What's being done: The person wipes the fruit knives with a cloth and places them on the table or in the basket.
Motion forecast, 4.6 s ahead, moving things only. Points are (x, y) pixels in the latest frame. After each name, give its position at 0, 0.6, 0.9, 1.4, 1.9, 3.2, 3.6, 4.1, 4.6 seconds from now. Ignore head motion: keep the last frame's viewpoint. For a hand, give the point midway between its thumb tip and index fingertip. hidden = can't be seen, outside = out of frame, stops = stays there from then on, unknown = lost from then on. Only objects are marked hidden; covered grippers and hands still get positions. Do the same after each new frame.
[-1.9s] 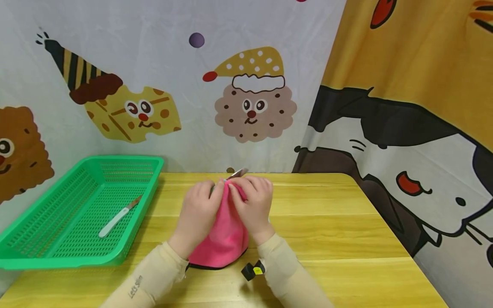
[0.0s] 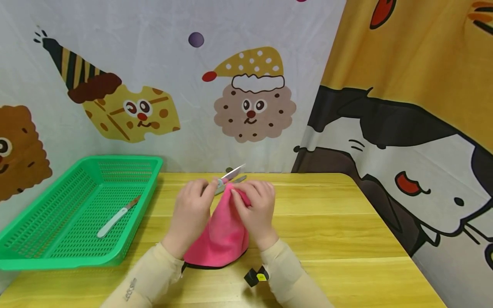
fruit knife with pale blue handle: (220, 182) (219, 193) (219, 196) (208, 195) (211, 180) (220, 197) stops
left hand: (215, 186) (223, 194) (215, 200) (200, 200) (204, 186) (218, 202) stops
right hand: (232, 187) (232, 186) (240, 182) (253, 178) (237, 189) (246, 180) (244, 181) (234, 188) (237, 187)

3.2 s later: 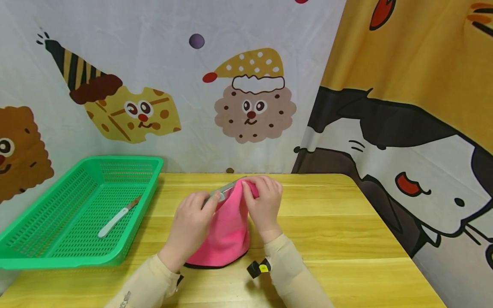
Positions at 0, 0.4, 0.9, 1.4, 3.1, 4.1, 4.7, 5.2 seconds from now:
pink cloth with black trim: (226, 233) (227, 233) (226, 233) (227, 234) (315, 216) stops
fruit knife with pale blue handle: (220, 197) (222, 198) (219, 198) (221, 199) (104, 161) hidden hidden (117, 207)
left hand: (218, 202) (218, 203) (218, 203) (217, 204) (105, 165) unknown
right hand: (245, 180) (244, 181) (234, 188) (237, 187) (349, 176) (343, 187) stops

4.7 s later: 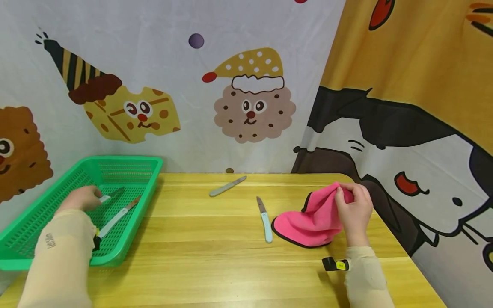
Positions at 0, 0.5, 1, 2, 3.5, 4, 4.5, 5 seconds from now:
pink cloth with black trim: (314, 219) (314, 219) (313, 219) (313, 219) (311, 219) (311, 218) (313, 215) (294, 199)
fruit knife with pale blue handle: (265, 219) (265, 219) (265, 219) (265, 219) (262, 209) (254, 188) (243, 176) (233, 173)
right hand: (343, 187) (343, 186) (342, 186) (338, 186) (337, 186) (338, 187) (343, 180) (318, 157)

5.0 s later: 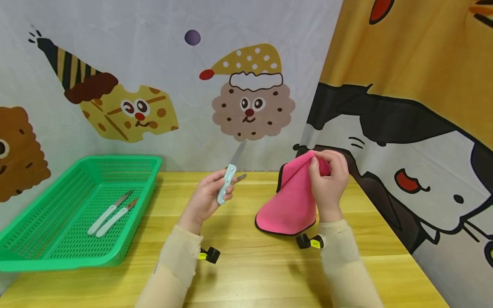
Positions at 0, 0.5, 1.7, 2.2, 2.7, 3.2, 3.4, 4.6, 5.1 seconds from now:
pink cloth with black trim: (293, 198) (254, 212) (240, 224) (250, 215) (254, 213) (242, 221) (239, 224) (250, 218) (245, 221)
fruit knife with pale blue handle: (231, 172) (232, 177) (238, 182) (241, 183) (232, 179) (233, 178) (237, 182) (232, 183) (232, 182)
left hand: (231, 174) (232, 179) (238, 187) (238, 190) (231, 183) (232, 184) (237, 188) (230, 188) (230, 186)
right hand: (317, 156) (274, 165) (246, 174) (264, 162) (269, 167) (249, 177) (244, 178) (268, 169) (253, 176)

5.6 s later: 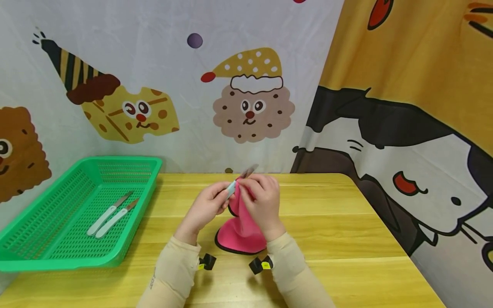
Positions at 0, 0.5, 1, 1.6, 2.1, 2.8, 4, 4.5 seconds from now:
pink cloth with black trim: (242, 224) (243, 224) (251, 219) (258, 214) (259, 214) (240, 225) (252, 218) (246, 221)
fruit knife with pale blue handle: (235, 185) (235, 189) (239, 193) (232, 185) (222, 172) (235, 179) (237, 182) (228, 177)
left hand: (234, 190) (236, 193) (239, 196) (231, 192) (220, 177) (233, 181) (233, 183) (221, 180)
right hand: (241, 182) (246, 180) (267, 172) (279, 167) (279, 167) (245, 179) (270, 170) (254, 176)

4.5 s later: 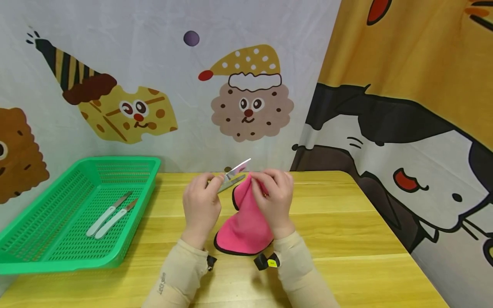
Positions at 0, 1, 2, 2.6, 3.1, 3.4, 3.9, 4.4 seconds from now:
pink cloth with black trim: (245, 221) (250, 222) (242, 222) (246, 222) (253, 218) (252, 218) (254, 220) (255, 221)
fruit knife with pale blue handle: (226, 177) (238, 185) (234, 180) (239, 184) (238, 184) (227, 182) (193, 166) (142, 149)
left hand: (220, 180) (237, 186) (230, 183) (238, 186) (234, 185) (221, 183) (188, 170) (136, 154)
right hand: (253, 176) (265, 171) (246, 179) (254, 175) (271, 168) (274, 168) (277, 173) (283, 175)

